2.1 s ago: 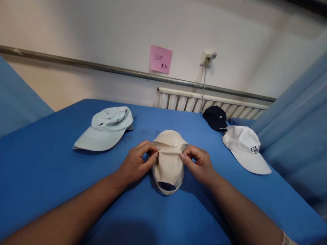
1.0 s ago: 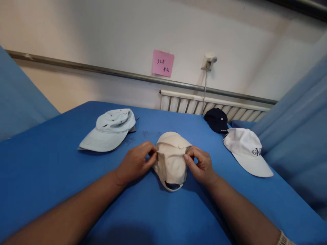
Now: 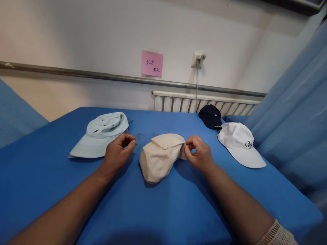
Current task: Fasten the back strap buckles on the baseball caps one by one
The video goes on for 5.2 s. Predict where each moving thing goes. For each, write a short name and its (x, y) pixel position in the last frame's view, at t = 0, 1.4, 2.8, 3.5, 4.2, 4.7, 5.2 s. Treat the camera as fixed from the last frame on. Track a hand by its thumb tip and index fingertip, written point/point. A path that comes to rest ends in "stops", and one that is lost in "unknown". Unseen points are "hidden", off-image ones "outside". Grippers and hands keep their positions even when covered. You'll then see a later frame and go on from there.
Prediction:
beige baseball cap: (160, 157) (158, 177) (164, 162) (163, 160) (159, 161) (159, 161) (153, 158)
left hand: (136, 142)/(135, 142) (136, 147)/(137, 148) (147, 156)/(148, 150) (138, 151)/(138, 153) (143, 154)/(147, 151) unknown
right hand: (186, 146)/(185, 147) (178, 152)/(177, 151) (181, 151)/(177, 142) (181, 151)/(178, 149) (178, 154)/(178, 149) (179, 154)/(177, 153) (178, 155)/(177, 154)

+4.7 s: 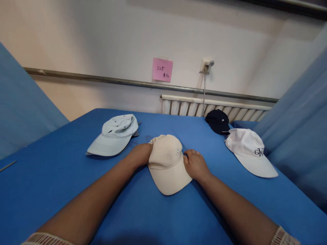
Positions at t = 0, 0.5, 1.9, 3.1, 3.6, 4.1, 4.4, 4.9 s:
beige baseball cap: (168, 162) (162, 158) (174, 136) (197, 116) (197, 119) stops
pale blue baseball cap: (115, 134) (115, 134) (115, 134) (115, 134) (115, 134) (116, 134) (118, 133) (145, 131)
right hand: (186, 157)/(184, 155) (185, 158)/(184, 156) (190, 155)/(194, 156) (206, 124)/(204, 125) (202, 131)/(200, 132) (178, 159)/(177, 155) (177, 161)/(173, 159) (177, 161)/(173, 160)

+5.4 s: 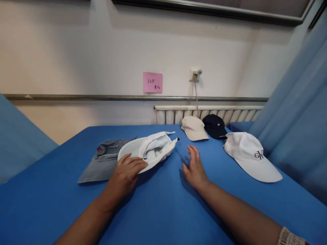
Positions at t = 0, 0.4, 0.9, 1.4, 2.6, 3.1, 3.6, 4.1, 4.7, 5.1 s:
pale blue baseball cap: (149, 150) (165, 167) (176, 168) (163, 162) (166, 157) (166, 156) (165, 156) stops
left hand: (139, 171)/(149, 168) (147, 188)/(150, 181) (162, 169)/(163, 161) (150, 160)/(149, 152) (163, 179)/(167, 177) (172, 195)/(175, 190) (170, 186)/(167, 187) (168, 175)/(165, 177) (169, 176)/(165, 179) (169, 178)/(166, 181)
right hand: (184, 164)/(186, 148) (182, 174)/(177, 165) (187, 150)/(180, 152) (188, 154)/(190, 149) (186, 178)/(179, 178) (178, 183)/(174, 182) (177, 186)/(176, 183) (176, 181)/(177, 182) (180, 175)/(177, 172) (179, 178)/(175, 175)

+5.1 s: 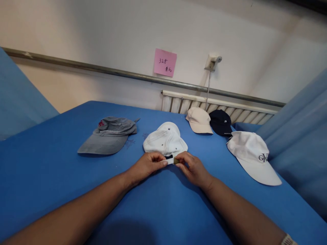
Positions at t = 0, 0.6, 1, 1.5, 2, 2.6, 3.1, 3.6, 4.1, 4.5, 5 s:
left hand: (170, 163)/(165, 166) (170, 166)/(167, 171) (172, 169)/(166, 175) (171, 168)/(167, 174) (170, 169)/(169, 175) (169, 168)/(168, 173) (169, 168)/(168, 171) (170, 167)/(168, 172) (171, 169)/(169, 173) stops
right hand: (178, 165)/(175, 161) (178, 167)/(174, 165) (177, 170)/(173, 166) (177, 170)/(173, 168) (176, 171)/(173, 168) (176, 171)/(173, 169) (175, 170)/(174, 167) (175, 170)/(173, 169) stops

